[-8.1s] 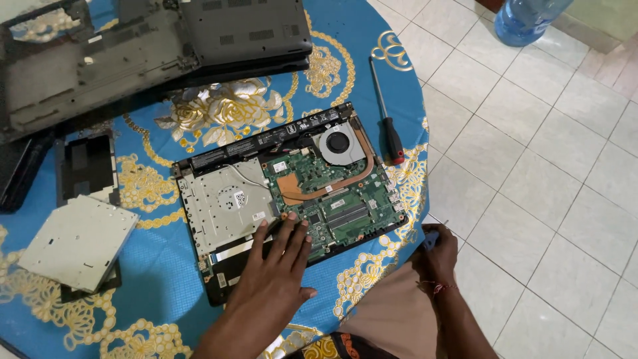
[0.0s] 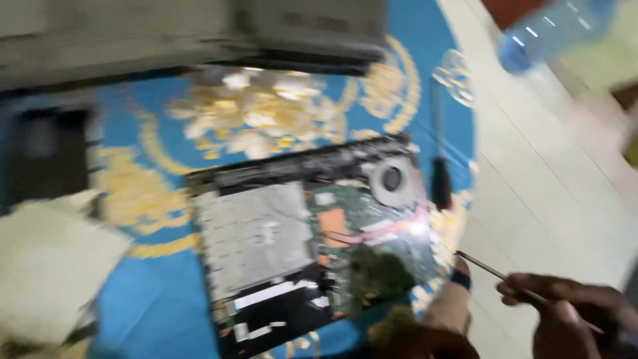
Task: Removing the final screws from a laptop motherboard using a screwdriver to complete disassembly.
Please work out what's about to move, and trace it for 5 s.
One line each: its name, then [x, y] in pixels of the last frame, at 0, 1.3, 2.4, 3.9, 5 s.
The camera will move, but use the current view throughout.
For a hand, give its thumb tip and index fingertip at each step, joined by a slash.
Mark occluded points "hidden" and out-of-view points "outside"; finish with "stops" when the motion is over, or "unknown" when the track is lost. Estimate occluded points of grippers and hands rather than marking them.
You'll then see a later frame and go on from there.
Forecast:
blue-handled screwdriver: [558, 307] outside outside [616, 349] outside
right hand: [564, 306]/[558, 288] [602, 337]/[630, 311] [568, 340]/[605, 329] [626, 357]/[585, 309] outside

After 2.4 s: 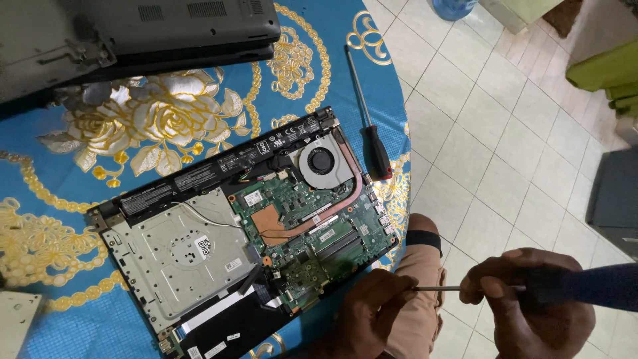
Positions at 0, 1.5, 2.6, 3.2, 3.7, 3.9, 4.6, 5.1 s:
blue-handled screwdriver: [538, 287] [526, 276] [547, 278] [542, 290] [508, 239] [468, 220] [435, 203] [433, 202]
left hand: [410, 294]/[415, 286] [413, 297]/[415, 293] [414, 300]/[422, 291] [424, 304]/[427, 285] [407, 290]/[412, 271] [404, 292]/[411, 276] [405, 288]/[411, 270] [405, 290]/[412, 268]
right hand: [487, 278]/[517, 258] [532, 283]/[500, 243] [577, 296]/[578, 241] [623, 297]/[607, 260] [549, 238]/[561, 207] [503, 232]/[585, 185] [454, 209]/[524, 172] [449, 209]/[517, 170]

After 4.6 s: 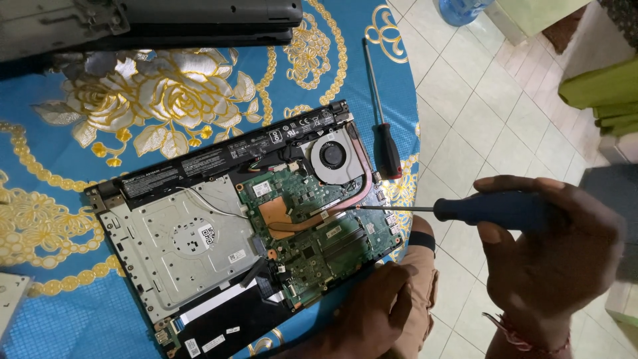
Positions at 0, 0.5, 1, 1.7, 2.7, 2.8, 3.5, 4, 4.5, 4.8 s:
blue-handled screwdriver: [455, 209] [452, 208] [452, 208] [448, 208] [440, 199] [438, 190] [450, 193] [445, 185] [441, 192] [442, 200]
right hand: [472, 216]/[553, 184] [466, 216]/[546, 181] [471, 219]/[549, 184] [461, 220]/[529, 171] [389, 206]/[398, 196] [390, 204]/[389, 197] [391, 203]/[397, 189] [390, 203]/[391, 194] [386, 205]/[395, 199] [390, 207]/[398, 201]

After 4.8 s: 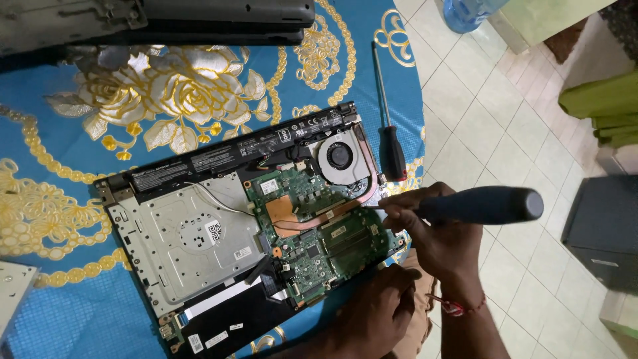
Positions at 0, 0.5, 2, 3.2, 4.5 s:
blue-handled screwdriver: [449, 206] [451, 202] [442, 217] [440, 209] [429, 200]
right hand: [397, 211]/[404, 206] [390, 208]/[403, 198] [470, 240]/[481, 206] [472, 220]/[500, 178] [462, 219]/[475, 180]

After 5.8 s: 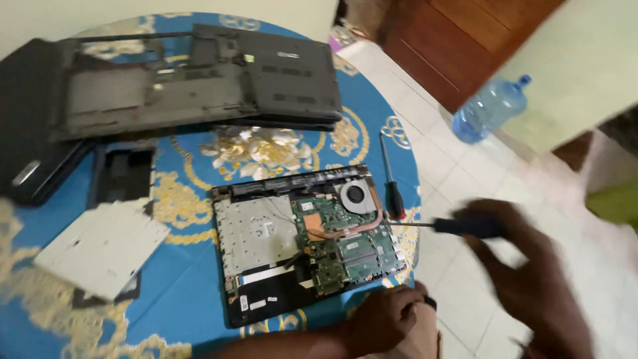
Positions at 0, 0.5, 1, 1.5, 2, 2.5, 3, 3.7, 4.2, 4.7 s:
blue-handled screwdriver: [447, 226] hidden hidden hidden hidden hidden [429, 315] stops
left hand: [412, 313]/[423, 306] [396, 335]/[397, 321] [302, 276]/[292, 250] [301, 275]/[294, 246] [309, 306]/[304, 241] [308, 303]/[331, 265] [321, 300]/[324, 292] [329, 307]/[327, 304] [326, 297]/[322, 290] [323, 296]/[327, 288]

